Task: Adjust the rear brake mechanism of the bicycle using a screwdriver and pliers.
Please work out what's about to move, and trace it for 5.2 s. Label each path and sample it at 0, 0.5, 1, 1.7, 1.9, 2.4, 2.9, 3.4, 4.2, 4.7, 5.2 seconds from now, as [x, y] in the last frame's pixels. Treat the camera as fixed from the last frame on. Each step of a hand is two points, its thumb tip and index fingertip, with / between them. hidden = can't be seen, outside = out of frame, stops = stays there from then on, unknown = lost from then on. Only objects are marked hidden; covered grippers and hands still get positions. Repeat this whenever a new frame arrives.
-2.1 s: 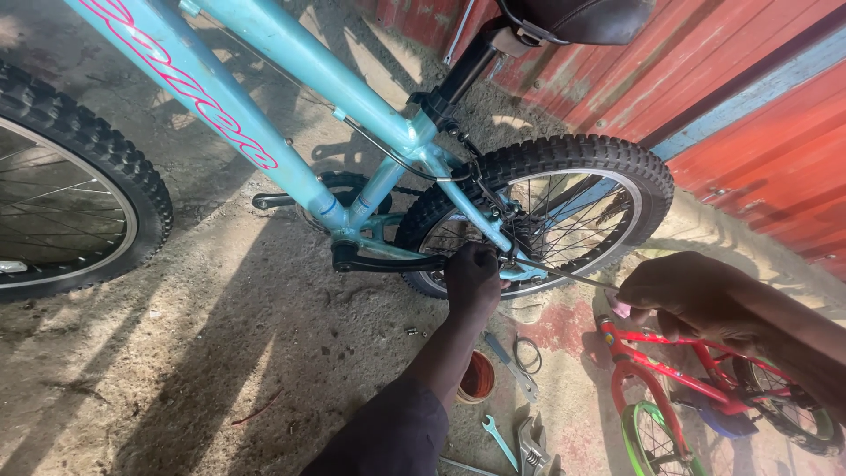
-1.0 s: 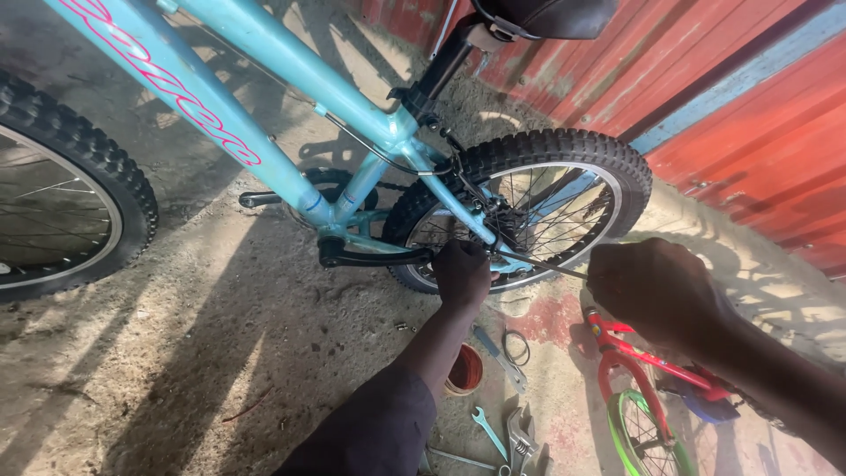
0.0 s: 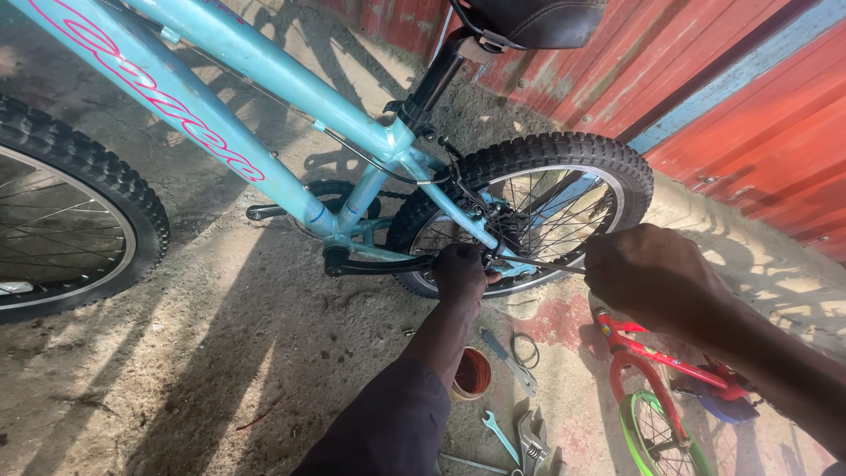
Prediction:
red-handled screwdriver: [579, 271] [576, 269] [574, 269] [575, 269] [575, 269] [570, 276] [567, 283] [566, 288] [568, 289] [570, 293] [565, 297]
left hand: [473, 253]/[482, 251] [476, 249]/[482, 251] [475, 248]/[485, 261] [471, 250]/[484, 256] [475, 252]/[485, 258] [472, 251]/[485, 260] [470, 253]/[482, 256] [471, 253]/[483, 252] [496, 255]/[482, 254] stops
right hand: [606, 253]/[620, 297] [605, 259]/[622, 296] [605, 253]/[620, 294] [605, 253]/[618, 295] [614, 265]/[619, 288] [621, 277]/[628, 289] [599, 292]/[608, 305] [596, 297]/[601, 320] [600, 307]/[607, 313] [602, 317]/[612, 311] [616, 322]/[599, 319]

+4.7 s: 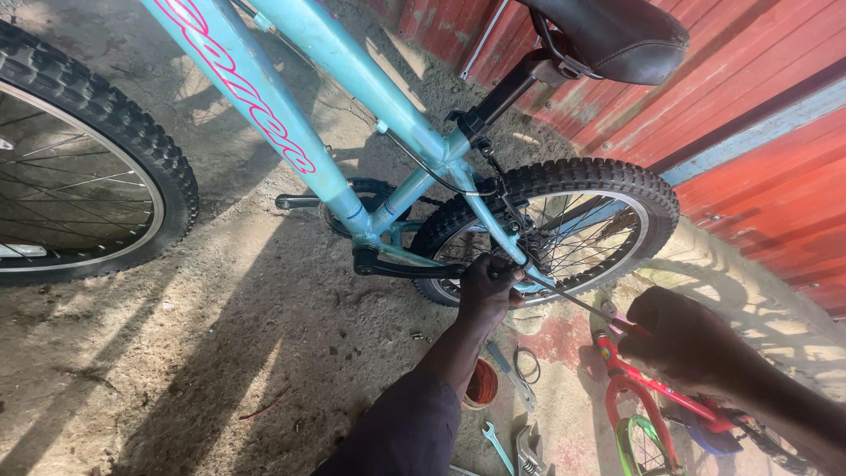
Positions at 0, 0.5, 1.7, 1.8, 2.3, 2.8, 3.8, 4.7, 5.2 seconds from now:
right hand: [630, 340]/[640, 336] [648, 347]/[633, 343] [618, 359]/[647, 363] [631, 355]/[648, 360] [633, 344]/[631, 343] [654, 354]/[659, 362] [638, 327]/[635, 328] [641, 345]/[656, 356] [669, 347]/[654, 326]

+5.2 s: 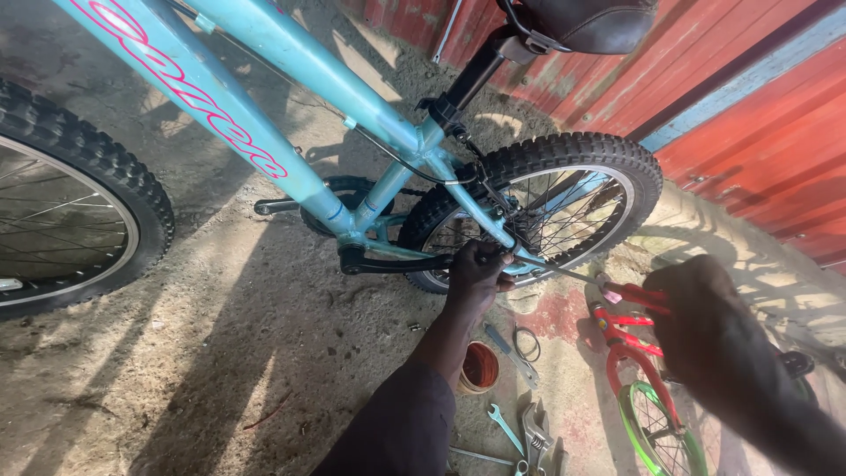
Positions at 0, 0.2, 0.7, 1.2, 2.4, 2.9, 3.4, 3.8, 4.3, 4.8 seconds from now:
right hand: [659, 314]/[643, 294] [677, 293]/[637, 288] [654, 315]/[653, 286] [662, 359]/[627, 303] [640, 297]/[650, 304] [629, 306]/[640, 318] [629, 313]/[626, 316] [634, 315]/[628, 320] [640, 323]/[635, 316] [626, 307]/[643, 327]

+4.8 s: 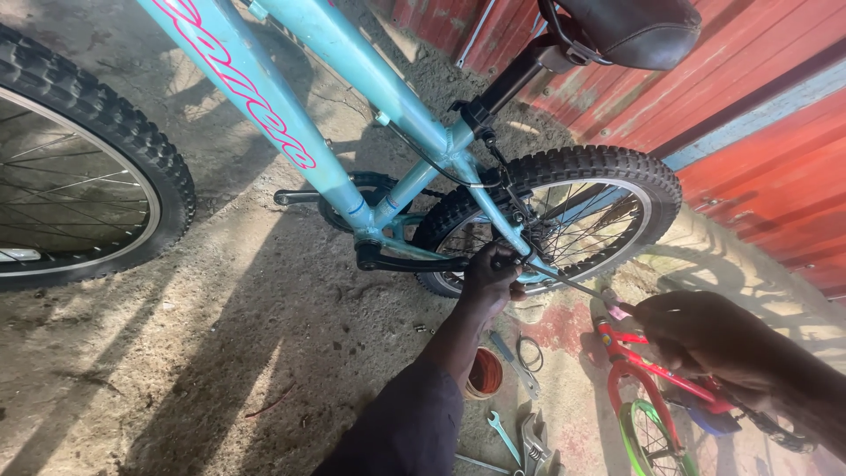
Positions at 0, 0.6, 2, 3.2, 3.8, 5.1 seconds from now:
red-handled screwdriver: [601, 296] [599, 295] [624, 351] [597, 342] [623, 255] [613, 254]
red bicycle reflector: hidden hidden [539, 266] [544, 230] [541, 230] [533, 231]
left hand: [522, 268]/[515, 259] [522, 266]/[510, 255] [529, 239]/[520, 271] [536, 243]/[545, 223] [526, 245]/[535, 229] [521, 241]/[524, 228]
right hand: [643, 322]/[661, 344] [643, 327]/[643, 315] [577, 371]/[563, 368] [557, 385]/[543, 362] [566, 266]/[557, 266] [562, 254]/[559, 256]

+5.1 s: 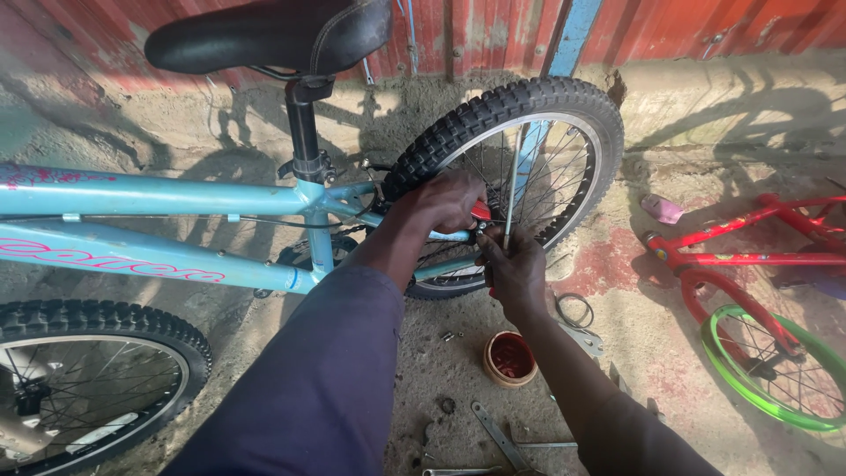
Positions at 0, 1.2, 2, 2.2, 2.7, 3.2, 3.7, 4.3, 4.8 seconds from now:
red-handled screwdriver: [509, 218] [490, 220] [534, 416] stops
red-handled pliers: hidden hidden hidden hidden [520, 387] [452, 300] [453, 295] [493, 271] [504, 281]
left hand: [471, 227]/[472, 211] [486, 243]/[477, 233] [477, 241]/[477, 226] [476, 242]/[475, 223] [474, 243]/[474, 218] [465, 237]/[479, 231] [464, 238]/[476, 231] [477, 226]/[483, 223] [478, 230]/[479, 225]
right hand: [482, 235]/[484, 236] [491, 228]/[490, 229] outside unknown

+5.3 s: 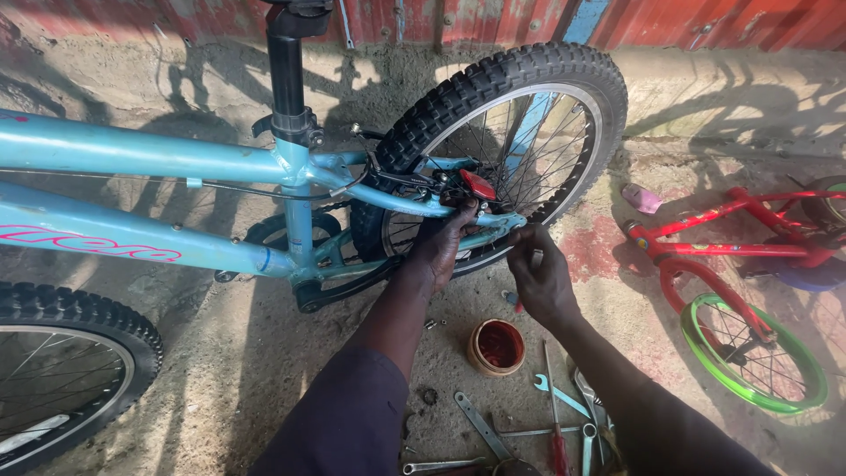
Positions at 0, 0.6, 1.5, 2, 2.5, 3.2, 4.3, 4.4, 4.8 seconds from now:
red-handled screwdriver: [554, 413] [554, 413] [554, 413] [558, 407] [537, 246] [522, 231] [495, 230] stops
red-handled pliers: [521, 245] [493, 215] [493, 436] stops
left hand: [480, 206]/[476, 203] [485, 199]/[480, 199] [487, 203]/[485, 201] [478, 203]/[498, 209] stops
right hand: [506, 248]/[511, 244] [480, 222]/[484, 217] [535, 338]/[531, 349] [545, 405]/[560, 398] [529, 251]/[520, 261] [498, 238]/[491, 247] [494, 243]/[504, 234] stops

